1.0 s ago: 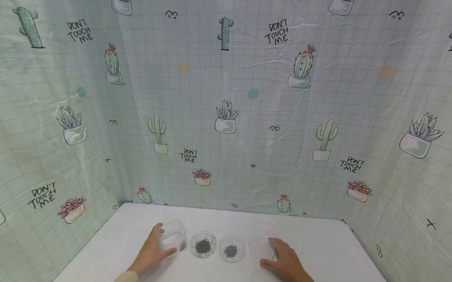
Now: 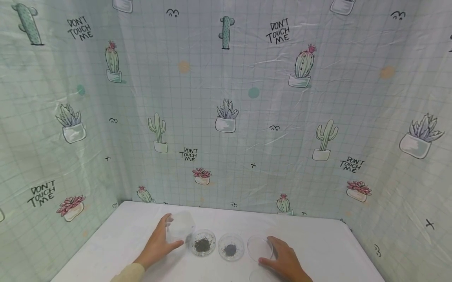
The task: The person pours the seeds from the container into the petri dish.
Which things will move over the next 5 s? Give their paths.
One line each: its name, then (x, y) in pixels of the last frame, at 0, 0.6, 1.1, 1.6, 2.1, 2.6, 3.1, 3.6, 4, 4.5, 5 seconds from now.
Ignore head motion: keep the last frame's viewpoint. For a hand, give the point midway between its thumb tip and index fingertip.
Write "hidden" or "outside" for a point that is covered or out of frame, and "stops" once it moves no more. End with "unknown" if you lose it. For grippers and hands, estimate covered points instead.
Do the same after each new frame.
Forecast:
clear plastic seed container: (181, 228) (190, 225) (197, 224) (203, 223) (209, 222) (214, 223) (218, 224) (224, 225) (229, 226) (232, 228) (236, 230)
left hand: (175, 228) (185, 225) (192, 224) (199, 224) (204, 223) (209, 224) (215, 225) (220, 225) (224, 226) (228, 227) (232, 228)

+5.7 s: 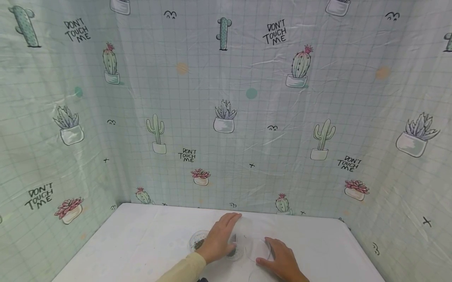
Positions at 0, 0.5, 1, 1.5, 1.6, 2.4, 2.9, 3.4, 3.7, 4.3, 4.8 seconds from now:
clear plastic seed container: (241, 233) (244, 237) (249, 238) (252, 239) (252, 239) (254, 239) (255, 240) (256, 240) (255, 240) (251, 238) (248, 237)
left hand: (237, 230) (243, 231) (247, 233) (250, 233) (250, 233) (253, 235) (256, 236) (256, 236) (254, 235) (249, 233) (245, 231)

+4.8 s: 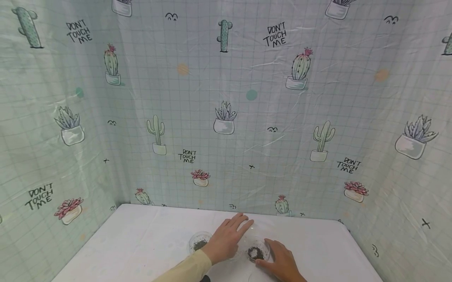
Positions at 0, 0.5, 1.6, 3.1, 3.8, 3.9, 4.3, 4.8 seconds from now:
clear plastic seed container: (247, 238) (243, 237) (236, 233) (220, 230) (208, 229) (207, 229) (203, 228) (197, 226)
left hand: (244, 232) (241, 234) (233, 233) (217, 231) (206, 230) (204, 229) (199, 229) (194, 228)

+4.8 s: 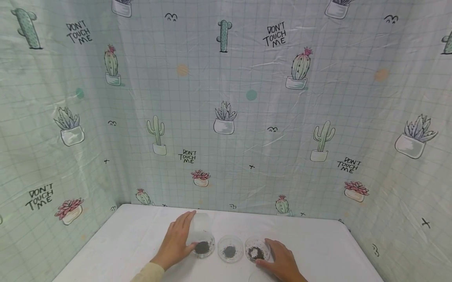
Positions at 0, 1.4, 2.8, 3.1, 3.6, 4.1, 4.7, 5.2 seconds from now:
clear plastic seed container: (197, 226) (183, 227) (177, 233) stops
left hand: (194, 228) (179, 227) (178, 229) (184, 228) (194, 230) (203, 233) (213, 239) (222, 247)

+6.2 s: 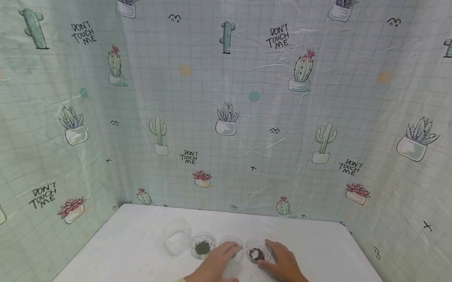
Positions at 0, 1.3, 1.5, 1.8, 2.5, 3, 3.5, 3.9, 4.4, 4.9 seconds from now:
clear round petri dish lid: (263, 279) (263, 279) (261, 279) (255, 279) (251, 278) (250, 279) (246, 272) (246, 264) (253, 256) (257, 254)
left hand: (240, 265) outside outside outside outside outside (248, 273) (248, 263) (252, 256) (257, 255)

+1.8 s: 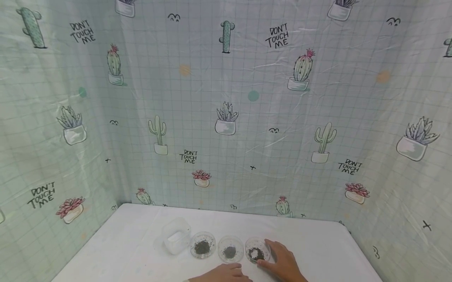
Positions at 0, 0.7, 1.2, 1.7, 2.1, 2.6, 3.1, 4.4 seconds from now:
clear round petri dish lid: (255, 278) (251, 278) (249, 278) (245, 271) (246, 263) (253, 256) (257, 253) (259, 252)
left hand: outside outside outside (247, 273) (247, 262) (251, 256) (256, 254) (262, 253)
right hand: (260, 251) (260, 251) (260, 252) (260, 252) (260, 253) (263, 254) (264, 256) (270, 259)

